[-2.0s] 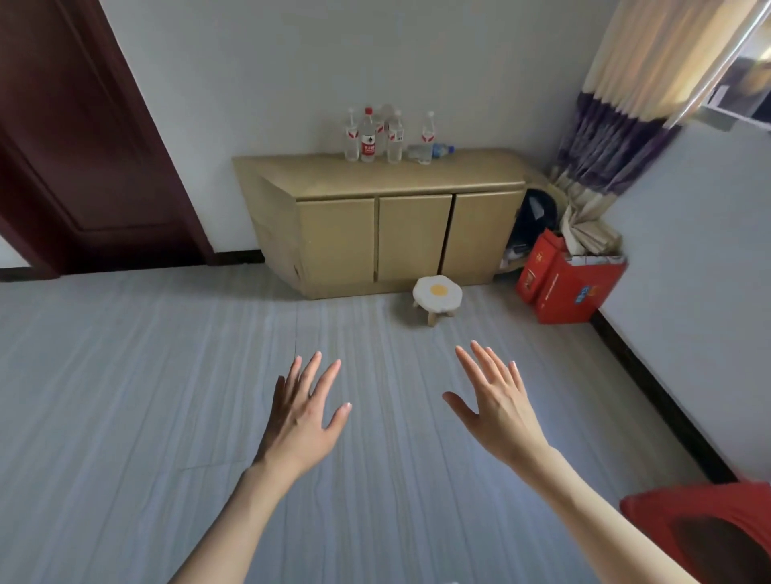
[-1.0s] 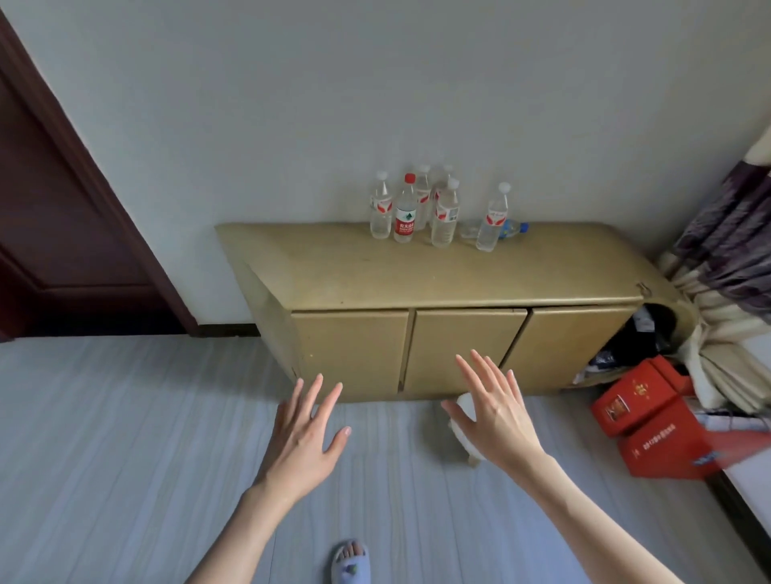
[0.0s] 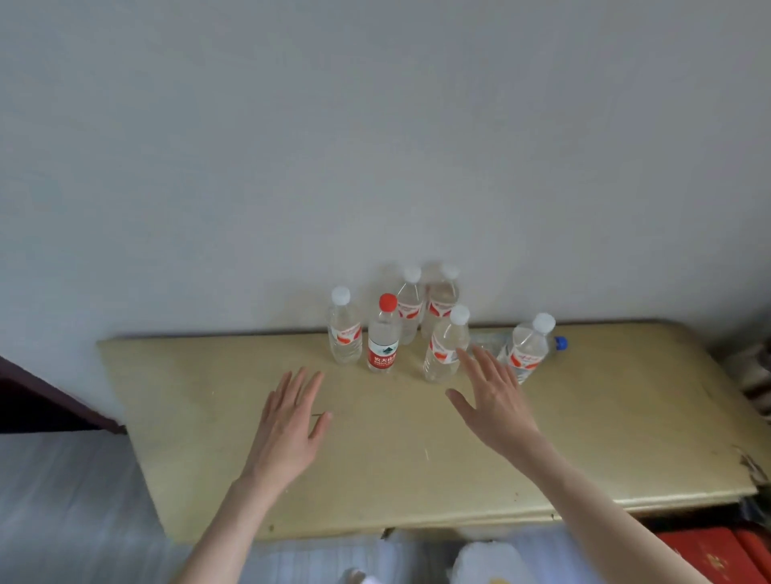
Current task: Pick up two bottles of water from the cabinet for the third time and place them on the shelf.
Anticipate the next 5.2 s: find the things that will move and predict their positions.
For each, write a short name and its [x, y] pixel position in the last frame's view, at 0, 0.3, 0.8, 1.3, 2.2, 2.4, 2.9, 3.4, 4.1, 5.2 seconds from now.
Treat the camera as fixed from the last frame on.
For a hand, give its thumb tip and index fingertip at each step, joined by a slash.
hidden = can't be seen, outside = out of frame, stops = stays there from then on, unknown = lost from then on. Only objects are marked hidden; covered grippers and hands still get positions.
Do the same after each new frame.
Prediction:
white-capped water bottle with red label: [345, 330] [345, 330] [346, 327] [360, 364] outside hidden hidden hidden hidden hidden
white-capped water bottle with red label: [447, 346] [447, 346] [443, 349] [453, 397] hidden hidden hidden hidden hidden hidden
left hand: [329, 410]/[314, 375] [336, 341]/[335, 302] [346, 301]/[348, 287] [361, 325]/[369, 312] unknown
right hand: [448, 387]/[459, 342] [451, 338]/[459, 305] [449, 325]/[459, 311] [466, 374]/[483, 365] unknown

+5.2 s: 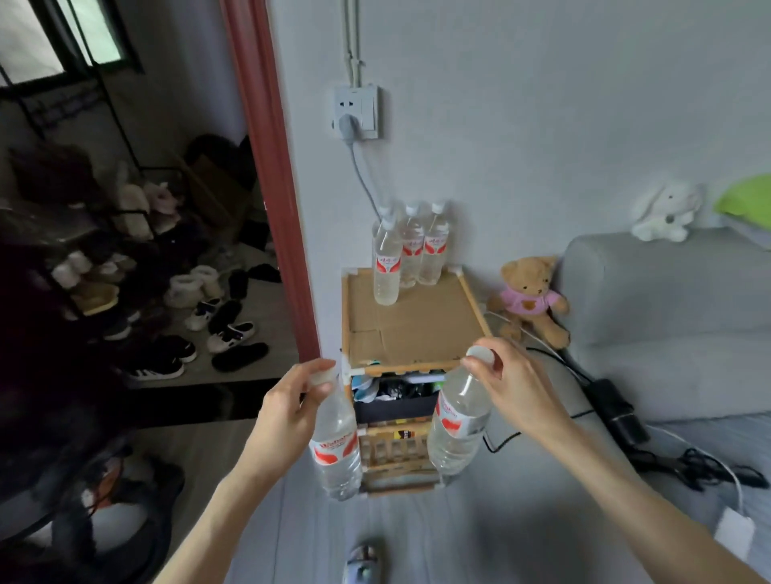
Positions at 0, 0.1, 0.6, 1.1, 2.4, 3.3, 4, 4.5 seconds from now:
white-capped water bottle with red label: [335, 437] [342, 386] [390, 288] [424, 254] [421, 251] stops
white-capped water bottle with red label: [460, 414] [455, 374] [459, 280] [454, 249] [449, 249] [448, 248] [442, 247] [441, 248]
left hand: [327, 380]/[337, 362] [330, 333]/[337, 317] [394, 257]/[399, 245] [425, 226]/[427, 215] [423, 222]/[434, 213] [430, 228]/[434, 213] [424, 218]/[426, 207] [422, 222]/[424, 211]
right hand: [463, 361]/[471, 350] [462, 325]/[469, 319] [462, 246]/[468, 245] [453, 218]/[458, 218] [452, 222]/[443, 211] [448, 227]/[448, 216] [441, 222]/[439, 216] [441, 228]/[439, 216]

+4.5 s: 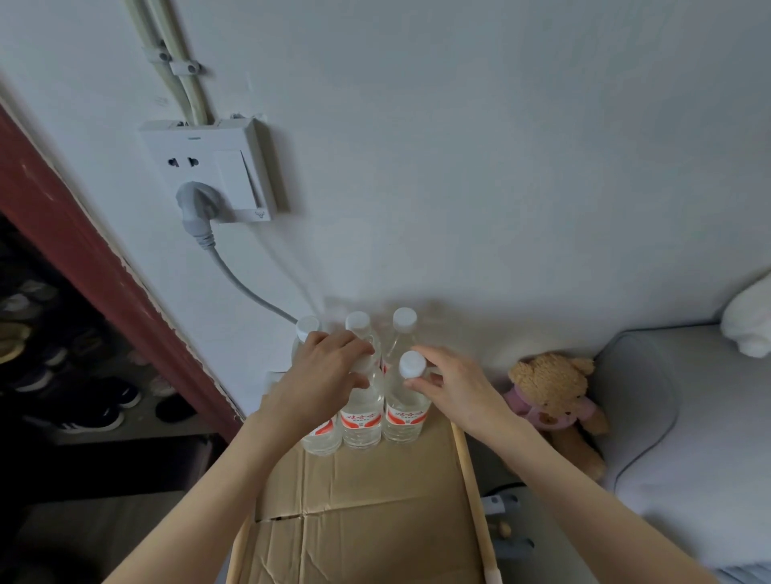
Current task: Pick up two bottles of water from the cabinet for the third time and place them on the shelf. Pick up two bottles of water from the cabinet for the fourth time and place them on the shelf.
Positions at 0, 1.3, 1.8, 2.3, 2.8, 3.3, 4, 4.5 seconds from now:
left hand: [368, 368]/[374, 339] [351, 401]/[363, 354] [345, 470]/[336, 406] outside unknown
right hand: [403, 378]/[403, 347] [395, 415]/[418, 360] [411, 454]/[443, 388] outside unknown

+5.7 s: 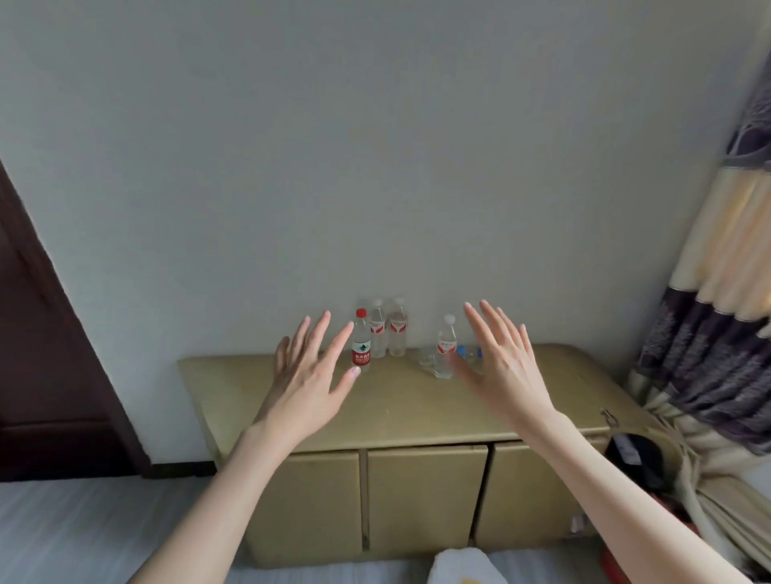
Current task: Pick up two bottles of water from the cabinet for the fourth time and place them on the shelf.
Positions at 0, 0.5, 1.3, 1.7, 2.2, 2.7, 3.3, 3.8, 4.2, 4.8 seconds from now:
white-capped water bottle with red label: [398, 329] [398, 329] [398, 329] [402, 330] [414, 337] [502, 407] hidden hidden hidden hidden
white-capped water bottle with red label: [446, 348] [446, 348] [446, 348] [447, 349] [460, 355] [558, 455] hidden hidden hidden hidden
left hand: [358, 367]/[348, 317] [399, 308]/[395, 287] [402, 299]/[405, 288] [403, 305]/[408, 300] [423, 300]/[427, 294] [512, 367]/[523, 367] unknown
right hand: [447, 351]/[467, 303] [453, 298]/[465, 272] [443, 317]/[450, 311] [446, 322]/[450, 314] [462, 327]/[467, 319] [570, 421]/[581, 395] unknown

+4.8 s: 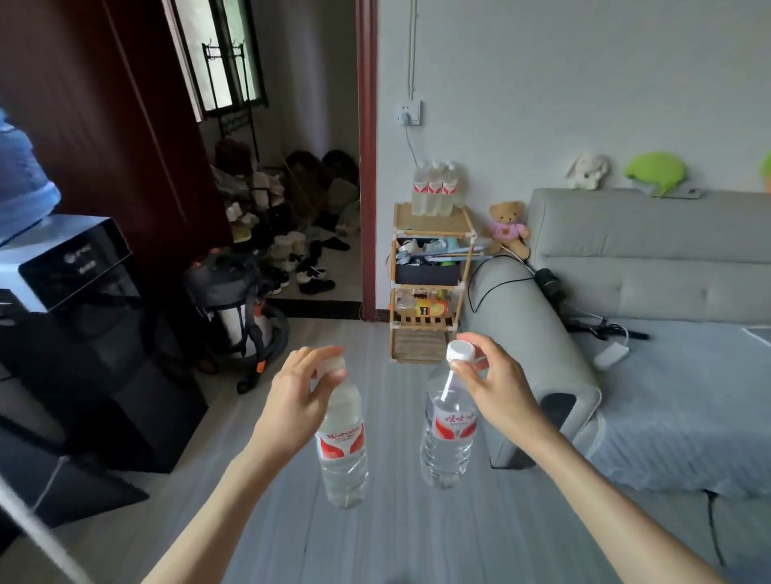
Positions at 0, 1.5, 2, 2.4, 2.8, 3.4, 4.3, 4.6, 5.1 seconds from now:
white-capped water bottle with red label: [341, 437] [422, 187] [422, 181] stops
white-capped water bottle with red label: [449, 418] [455, 189] [450, 181] [453, 179] [453, 178] [454, 180] [453, 177] [452, 179] [438, 177]
left hand: [343, 365]/[344, 346] [423, 172]/[426, 167] [424, 171]/[426, 167] [422, 171]/[426, 165] [425, 171]/[429, 165] [422, 172]/[422, 166] stops
right hand: [453, 358]/[453, 336] [461, 177]/[457, 169] [456, 173]/[452, 168] [454, 173]/[452, 168] [453, 174]/[452, 168] [455, 175]/[462, 173] [450, 169]/[459, 170] [451, 174]/[453, 173] [437, 174]/[437, 170]

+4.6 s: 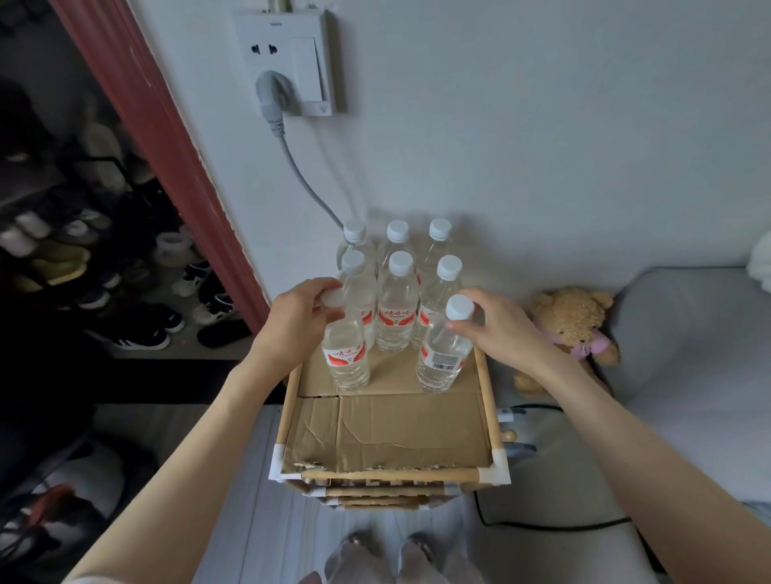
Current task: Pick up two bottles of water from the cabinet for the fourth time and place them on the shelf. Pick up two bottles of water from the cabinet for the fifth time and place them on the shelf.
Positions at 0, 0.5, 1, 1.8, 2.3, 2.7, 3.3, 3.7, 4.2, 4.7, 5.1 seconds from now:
white-capped water bottle with red label: [446, 346] [399, 339] [391, 341] [401, 339] [400, 338] [399, 337] [400, 337] [404, 342] [404, 342] hidden hidden
left hand: [339, 308]/[340, 281] [344, 313]/[335, 275] [341, 322]/[328, 279] [346, 360]/[339, 348] [349, 356]/[345, 343] [348, 358]/[340, 347] [357, 367]/[336, 342] [370, 398]/[331, 339] outside unknown
right hand: [444, 321]/[450, 301] [395, 321]/[399, 289] [380, 328]/[403, 284] [390, 368]/[406, 342] [393, 367]/[407, 341] [391, 367]/[406, 342] [387, 369]/[402, 333] [397, 420]/[414, 378] outside/[135, 573] unknown

